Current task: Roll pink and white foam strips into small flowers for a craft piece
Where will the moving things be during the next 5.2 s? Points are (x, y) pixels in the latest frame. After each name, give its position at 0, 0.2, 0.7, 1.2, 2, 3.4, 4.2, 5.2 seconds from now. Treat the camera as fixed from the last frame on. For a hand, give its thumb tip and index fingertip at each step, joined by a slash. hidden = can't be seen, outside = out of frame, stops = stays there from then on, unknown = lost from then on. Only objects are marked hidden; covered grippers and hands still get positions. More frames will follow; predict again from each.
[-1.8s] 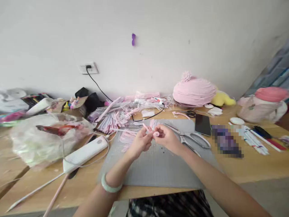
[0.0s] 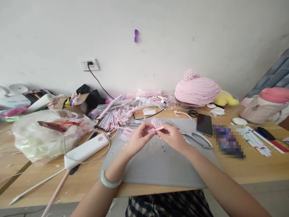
left hand: (156, 132)/(152, 131) (155, 132)/(155, 129) (153, 137)/(153, 137) (157, 138)/(155, 139) (158, 135)/(157, 136) (157, 133)/(155, 134) (153, 137)/(154, 138) (156, 133)/(155, 138)
right hand: (156, 132)/(155, 134) (155, 132)/(155, 132) (157, 128)/(160, 132) (158, 127)/(159, 129) (159, 135)/(157, 138) (155, 135)/(158, 140) (155, 137)/(159, 139) (156, 135)/(160, 138)

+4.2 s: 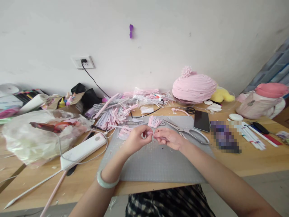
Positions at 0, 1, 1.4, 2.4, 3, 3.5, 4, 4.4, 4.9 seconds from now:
small pink rolled strip flower: (152, 134) (153, 131) (152, 129) (149, 139) (152, 130) (153, 130) (152, 132) stops
left hand: (150, 135)/(151, 136) (154, 131)/(153, 136) (151, 126)/(153, 130) (152, 135)/(151, 138) (154, 131)/(155, 131) (153, 131)/(154, 132) (152, 133)/(152, 134) (153, 137)/(151, 137) (155, 135)/(154, 136)
right hand: (153, 135)/(156, 137) (154, 133)/(158, 135) (155, 130)/(158, 134) (148, 135)/(151, 141) (154, 130)/(156, 132) (154, 131)/(157, 131) (153, 133)/(154, 136) (153, 135)/(155, 134) (153, 133)/(155, 132)

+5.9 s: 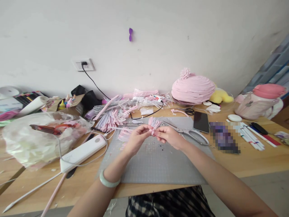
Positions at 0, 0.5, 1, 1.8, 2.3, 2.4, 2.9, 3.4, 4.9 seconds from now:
small pink rolled strip flower: (153, 132) (152, 133) (151, 136) (151, 129) (151, 132) (150, 132) (150, 134) (151, 138) (152, 130)
left hand: (153, 131)/(153, 129) (155, 137)/(153, 131) (155, 138)/(153, 137) (149, 131)/(148, 128) (153, 135)/(155, 126) (152, 134)/(154, 130) (150, 134)/(152, 134) (151, 137)/(152, 139) (150, 130)/(149, 128)
right hand: (153, 132)/(157, 139) (155, 134)/(155, 139) (155, 137)/(157, 143) (156, 132)/(153, 131) (153, 137)/(157, 143) (154, 135)/(153, 136) (153, 135)/(152, 135) (155, 139)/(154, 141) (154, 134)/(155, 134)

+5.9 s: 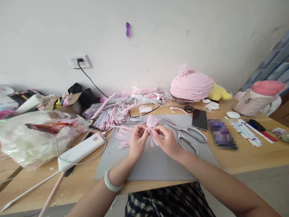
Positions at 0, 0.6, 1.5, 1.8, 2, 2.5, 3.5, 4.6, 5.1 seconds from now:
small pink rolled strip flower: (149, 130) (151, 129) (151, 129) (151, 129) (151, 129) (151, 129) (153, 132) (158, 133) (158, 129)
left hand: (149, 129)/(146, 129) (151, 132)/(150, 135) (151, 131)/(150, 134) (151, 132)/(149, 128) (152, 132)/(149, 130) (153, 130)/(150, 133) (155, 132)/(154, 133) (161, 133)/(162, 129) (161, 130)/(161, 130)
right hand: (151, 132)/(151, 134) (153, 130)/(154, 135) (154, 132)/(153, 136) (154, 131)/(156, 135) (154, 131)/(155, 134) (155, 130)/(152, 131) (154, 134)/(154, 134) (237, 133)/(224, 129) (237, 132)/(224, 129)

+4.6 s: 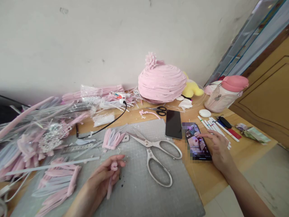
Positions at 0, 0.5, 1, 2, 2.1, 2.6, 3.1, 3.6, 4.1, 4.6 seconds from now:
small pink rolled strip flower: (114, 168) (115, 159) (115, 161) (117, 160) (116, 160) (117, 160) (116, 161) (111, 167) (104, 176) (107, 176)
left hand: (118, 167)/(123, 156) (118, 162)/(121, 156) (115, 163)/(119, 168) (114, 163)/(118, 171) (114, 163)/(118, 172) (114, 163)/(118, 171) (114, 162)/(118, 171) (112, 170)/(115, 174) (105, 183)/(108, 181) (107, 183)/(108, 187)
right hand: (213, 145)/(199, 136) (213, 143)/(199, 135) (213, 142)/(199, 135) (211, 142)/(200, 134) (211, 142)/(200, 134) (211, 142)/(200, 134) (213, 142)/(201, 134) (211, 140)/(200, 135) (203, 140)/(190, 139) (114, 179)/(114, 175)

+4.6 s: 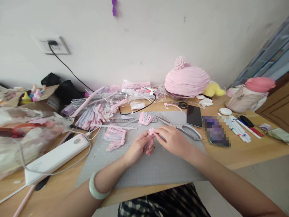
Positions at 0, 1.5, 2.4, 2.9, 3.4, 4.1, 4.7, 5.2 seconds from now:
small pink rolled strip flower: (151, 132) (150, 132) (150, 133) (150, 132) (148, 138) (150, 138) (150, 133) (153, 137)
right hand: (156, 135)/(154, 134) (153, 133)/(158, 138) (153, 133)/(156, 139) (152, 133)/(155, 140) (153, 142)/(153, 146) (152, 138)/(156, 142) (152, 136)/(154, 140) (155, 134)/(159, 141)

